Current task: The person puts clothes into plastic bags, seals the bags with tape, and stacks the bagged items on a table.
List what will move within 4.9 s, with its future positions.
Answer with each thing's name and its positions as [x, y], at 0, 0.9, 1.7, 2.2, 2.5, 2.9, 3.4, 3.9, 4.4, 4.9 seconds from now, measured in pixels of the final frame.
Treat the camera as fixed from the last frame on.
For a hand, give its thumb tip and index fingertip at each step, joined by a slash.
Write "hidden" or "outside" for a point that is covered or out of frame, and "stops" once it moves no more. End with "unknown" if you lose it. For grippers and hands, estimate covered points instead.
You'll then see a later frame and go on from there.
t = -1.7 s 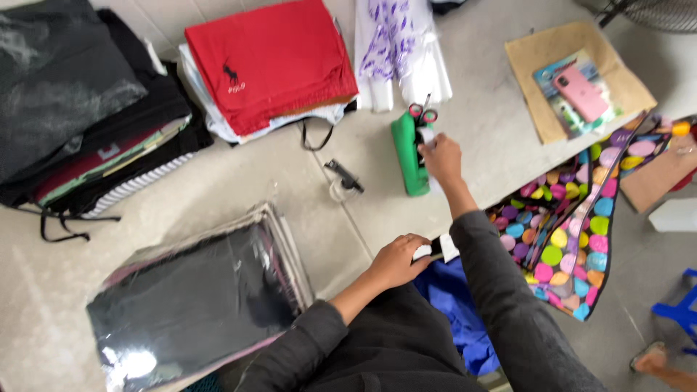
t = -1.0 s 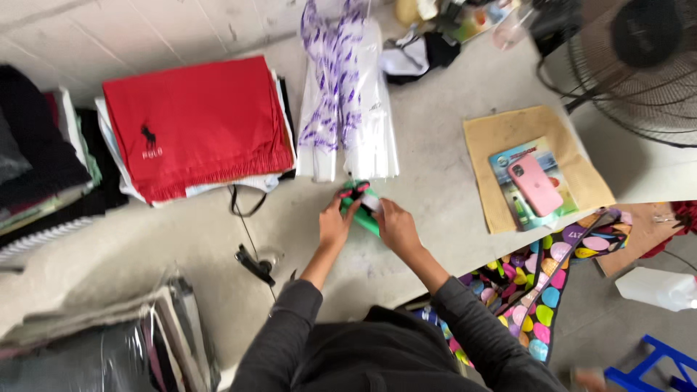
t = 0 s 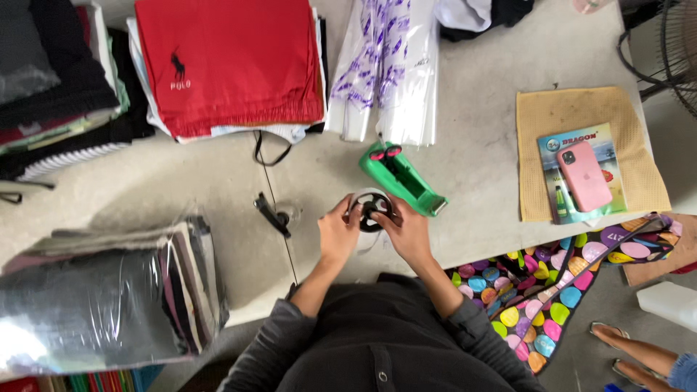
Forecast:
empty white tape core: [370, 209] [362, 217] [387, 178] [473, 146] [442, 88] stops
black dispenser spool: [371, 211] [362, 217] [352, 218] [352, 218] [352, 218] [352, 218] [352, 218] [352, 218] [353, 214] [346, 238]
full roll of clear yellowish tape: outside outside outside outside outside outside outside [416, 211] [333, 233] [345, 228]
left hand: [361, 210]/[358, 200] [350, 213]/[345, 209] [370, 168]/[371, 179] [440, 143]/[446, 119] [437, 119]/[439, 114] [423, 115]/[425, 109] [420, 111]/[422, 103] [368, 190]/[395, 157] [309, 228]/[327, 220] [326, 221]/[340, 212]
right hand: [376, 219]/[387, 197] [364, 219]/[382, 219] [386, 214]/[412, 160] [518, 139]/[462, 131] [514, 19]/outside outside outside [448, 166]/[431, 168] [348, 235]/[347, 200] [332, 270]/[330, 235]

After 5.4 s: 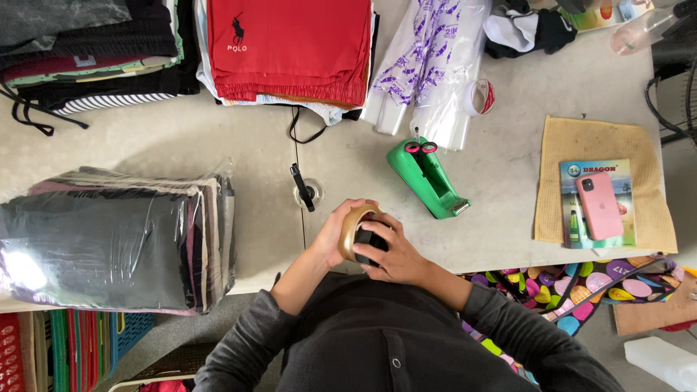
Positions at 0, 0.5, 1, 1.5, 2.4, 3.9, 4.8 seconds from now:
black dispenser spool: [370, 240] [379, 244] [380, 243] [378, 241] [382, 218] [377, 234] [371, 229]
full roll of clear yellowish tape: [357, 234] [366, 240] [366, 243] [366, 241] [380, 212] [375, 222] [369, 221]
left hand: [360, 205]/[376, 207] [369, 212]/[385, 217] [381, 212]/[387, 227] [371, 214]/[386, 222] [377, 232]/[364, 196] [366, 234]/[366, 214] [363, 248]/[354, 215]
right hand: [361, 270]/[353, 251] [372, 276]/[364, 251] [386, 282]/[365, 273] [375, 274]/[366, 261] [406, 208]/[398, 197] [392, 225]/[394, 203] [388, 243]/[385, 224]

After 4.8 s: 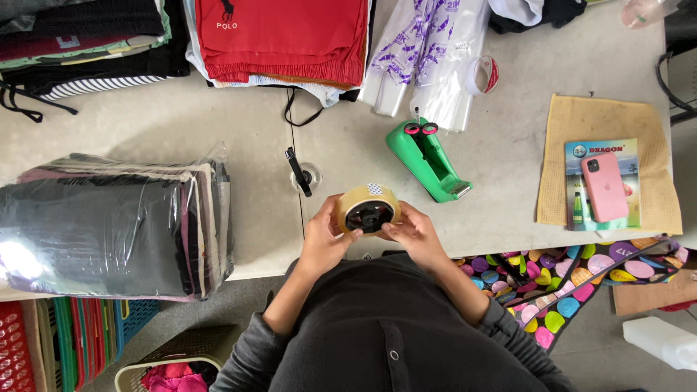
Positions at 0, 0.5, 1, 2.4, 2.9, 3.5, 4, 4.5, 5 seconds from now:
black dispenser spool: [369, 216] [372, 213] [377, 224] [367, 212] [367, 223] [354, 220] stops
full roll of clear yellowish tape: [368, 208] [372, 210] [377, 212] [373, 232] [377, 245] [367, 238] [370, 240] [366, 236] [363, 238]
left hand: [361, 235]/[352, 201] [357, 218]/[354, 202] [358, 228]/[358, 203] [392, 238]/[376, 225] [401, 251]/[384, 241] [387, 243]/[381, 242] [388, 244]/[384, 242] [383, 238]/[382, 241] [382, 243]/[385, 246]
right hand: [387, 230]/[383, 211] [392, 211]/[385, 200] [396, 233]/[404, 190] [382, 246]/[376, 230] [387, 254]/[384, 249] [386, 252]/[371, 246] [401, 245]/[375, 244] [392, 251]/[372, 242] [394, 253]/[376, 248]

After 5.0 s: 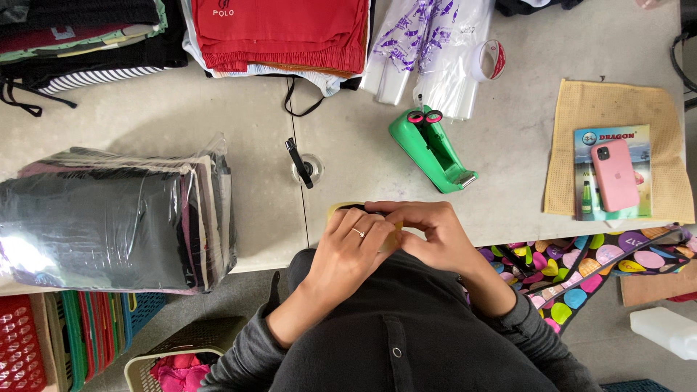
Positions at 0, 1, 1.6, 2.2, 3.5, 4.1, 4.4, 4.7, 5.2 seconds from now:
black dispenser spool: [353, 208] [360, 198] [360, 196] [373, 203] [372, 213] [370, 217] [366, 214] hidden hidden
full roll of clear yellowish tape: [366, 226] [366, 209] [364, 209] [376, 216] [380, 231] stops
left hand: [386, 232]/[389, 235] [369, 217]/[375, 209] [365, 223]/[364, 211] [380, 234]/[373, 221] [385, 239]/[389, 228] [383, 242]/[389, 239] [383, 242]/[390, 238] [381, 243]/[387, 236] [380, 242]/[386, 234]
right hand: [398, 242]/[380, 237] [386, 217]/[386, 205] [421, 193]/[420, 197] [406, 230]/[407, 198] [411, 240]/[380, 221] [401, 249]/[383, 229] [404, 248]/[386, 229] [412, 240]/[389, 226] [404, 247]/[382, 228]

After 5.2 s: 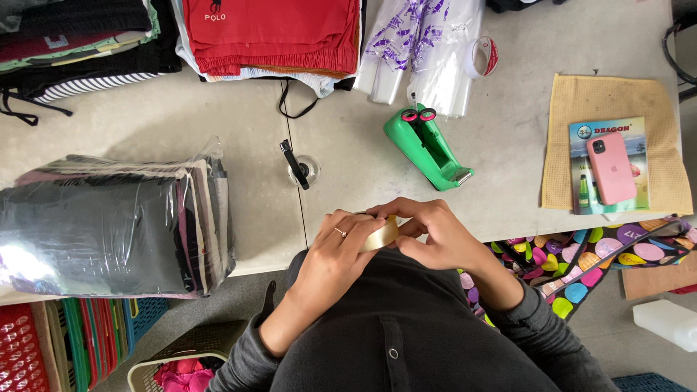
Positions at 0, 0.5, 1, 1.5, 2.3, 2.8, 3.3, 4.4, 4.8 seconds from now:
black dispenser spool: hidden hidden [354, 203] [357, 204] [363, 205] [354, 223] [409, 142] [448, 144] hidden
full roll of clear yellowish tape: [377, 232] [375, 231] [361, 215] [362, 215] [359, 218] [352, 236] [411, 144] [445, 148] [434, 139]
left hand: [377, 241]/[382, 232] [375, 237]/[381, 228] [364, 227]/[371, 217] [362, 228]/[368, 215] [367, 236]/[354, 217] [348, 266]/[322, 243] [411, 170]/[418, 164] [416, 132]/[422, 109] [415, 121]/[415, 111]
right hand: [401, 245]/[378, 227] [405, 238]/[378, 222] [385, 232]/[384, 221] [405, 208]/[406, 209] [407, 198]/[402, 218] [441, 206]/[442, 220] [498, 125]/[480, 137] [470, 174]/[458, 178] [463, 151]/[452, 157]

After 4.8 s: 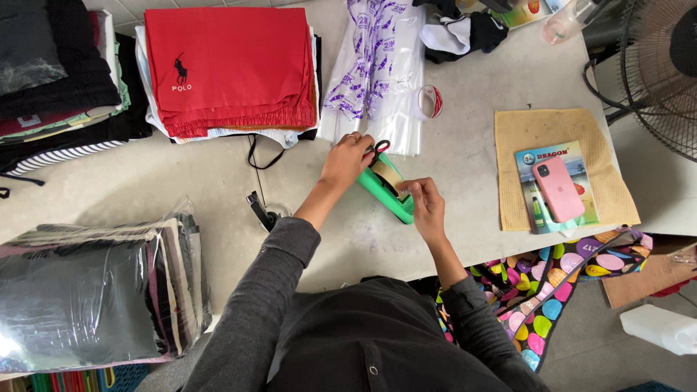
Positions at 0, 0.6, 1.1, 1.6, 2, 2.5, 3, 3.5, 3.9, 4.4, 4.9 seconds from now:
green tape dispenser: [386, 186] [386, 186] [390, 187] [398, 186] [399, 186] [401, 188] [406, 188] [405, 187] [396, 190] [387, 192] [363, 203]
full roll of clear yellowish tape: [389, 177] [390, 177] [391, 179] [396, 181] [395, 181] [397, 182] [400, 183] [401, 182] [397, 184] [387, 181] [371, 194]
left hand: [375, 161]/[373, 152] [378, 183]/[372, 148] [376, 168]/[371, 152] [376, 167]/[371, 153] [372, 169]/[366, 155] [367, 168]/[363, 154] [371, 167]/[368, 154] [372, 167]/[370, 154] [373, 170]/[368, 156] [374, 163]/[370, 148] [329, 259]/[320, 233]
right hand: [416, 187]/[408, 193] [406, 189]/[406, 196] [420, 201]/[420, 207] [458, 218]/[451, 224] [446, 233]/[449, 232] [486, 263]/[491, 257] [470, 263]/[473, 265] [460, 279]/[483, 253] [415, 209]/[417, 207] [435, 213]/[431, 208] [434, 214]/[449, 230]

